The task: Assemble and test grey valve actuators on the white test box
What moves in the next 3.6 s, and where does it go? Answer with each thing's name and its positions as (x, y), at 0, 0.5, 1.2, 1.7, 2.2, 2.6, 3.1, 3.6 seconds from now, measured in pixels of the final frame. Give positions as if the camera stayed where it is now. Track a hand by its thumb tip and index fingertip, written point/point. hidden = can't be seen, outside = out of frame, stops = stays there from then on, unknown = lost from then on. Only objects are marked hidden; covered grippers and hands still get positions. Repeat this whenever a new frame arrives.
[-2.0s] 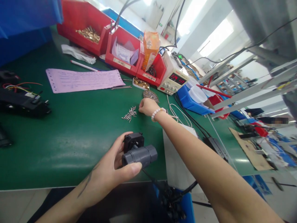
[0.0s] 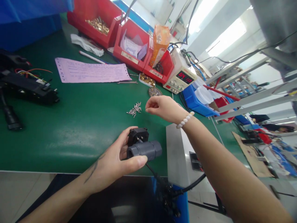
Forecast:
grey valve actuator with black housing: (142, 145) (142, 145) (139, 134) (145, 136) (136, 138) (134, 140) (126, 138) (149, 147)
small silver screw: hidden (140, 110) (145, 147) hidden hidden hidden hidden hidden
small silver screw: hidden hidden hidden hidden hidden hidden (141, 115) (162, 158)
left hand: (148, 155)/(140, 130) (148, 155)/(140, 130) (128, 125)/(143, 124) (132, 126)/(150, 126) (126, 128)/(140, 127) (138, 147)/(127, 126) (123, 140)/(124, 125) (131, 134)/(150, 143)
right hand: (146, 112)/(145, 112) (137, 107)/(140, 109) (152, 147)/(145, 148) (146, 148)/(140, 153) (140, 151)/(132, 153) (149, 112)/(144, 109) (145, 119)/(140, 117) (166, 159)/(164, 163)

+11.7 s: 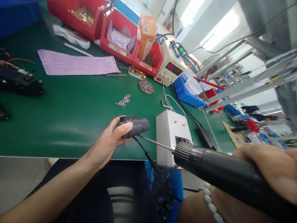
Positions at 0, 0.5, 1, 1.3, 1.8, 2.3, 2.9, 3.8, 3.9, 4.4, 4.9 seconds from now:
grey valve actuator with black housing: (134, 126) (136, 133) (158, 148) (166, 150) (150, 154) (150, 162) (140, 136) stops
black electric screwdriver: hidden (207, 141) (214, 139) (214, 139) hidden hidden hidden hidden hidden hidden hidden
left hand: (132, 121)/(131, 118) (144, 142)/(125, 118) (164, 171)/(140, 119) (163, 160)/(152, 115) (164, 163)/(146, 138) (166, 170)/(147, 141) (141, 124)/(142, 127) (135, 122)/(141, 127) (136, 124)/(141, 128) (140, 121)/(144, 130) (138, 122)/(143, 130)

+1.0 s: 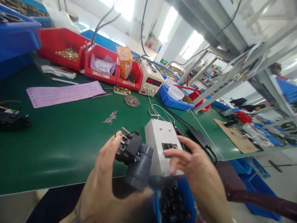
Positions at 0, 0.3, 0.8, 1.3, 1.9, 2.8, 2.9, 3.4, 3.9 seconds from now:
grey valve actuator with black housing: (135, 159) (141, 160) (132, 167) (131, 174) (124, 150) stops
left hand: (145, 181)/(114, 135) (139, 170)/(124, 130) (144, 173)/(128, 151) (145, 180)/(128, 154) (122, 138)/(127, 140) (118, 137)/(128, 140) (119, 138)/(128, 141) stops
right hand: (188, 149)/(175, 137) (148, 172)/(138, 151) (157, 126)/(157, 123) (158, 126)/(158, 126) (158, 120)/(159, 126) (159, 119)/(161, 129) stops

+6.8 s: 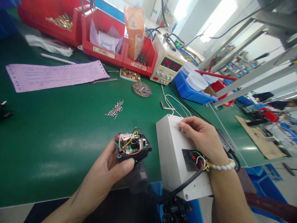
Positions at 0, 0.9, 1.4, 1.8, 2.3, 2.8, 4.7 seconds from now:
left hand: (135, 153)/(134, 137) (131, 152)/(133, 139) (124, 140)/(134, 141) (123, 139)/(136, 141) (124, 139)/(136, 142) (121, 146)/(133, 143) unknown
right hand: (179, 123)/(180, 126) (177, 123)/(179, 126) (177, 123)/(179, 126) (176, 124)/(178, 126) (177, 124)/(177, 124) (183, 118)/(178, 125) unknown

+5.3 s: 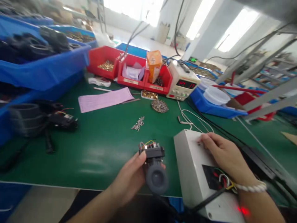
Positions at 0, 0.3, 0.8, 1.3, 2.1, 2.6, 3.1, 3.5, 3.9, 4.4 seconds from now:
grey valve actuator with black housing: (155, 166) (155, 169) (160, 178) (166, 189) (171, 195) (169, 194) (162, 185) (153, 163) (156, 166) (156, 166)
right hand: (202, 134)/(200, 145) (199, 132)/(197, 144) (202, 131)/(199, 144) (197, 138)/(198, 142) (195, 140)/(196, 140) (198, 137)/(197, 142) (198, 134)/(198, 144) (203, 132)/(199, 146) (197, 137)/(197, 140) (193, 143)/(194, 140)

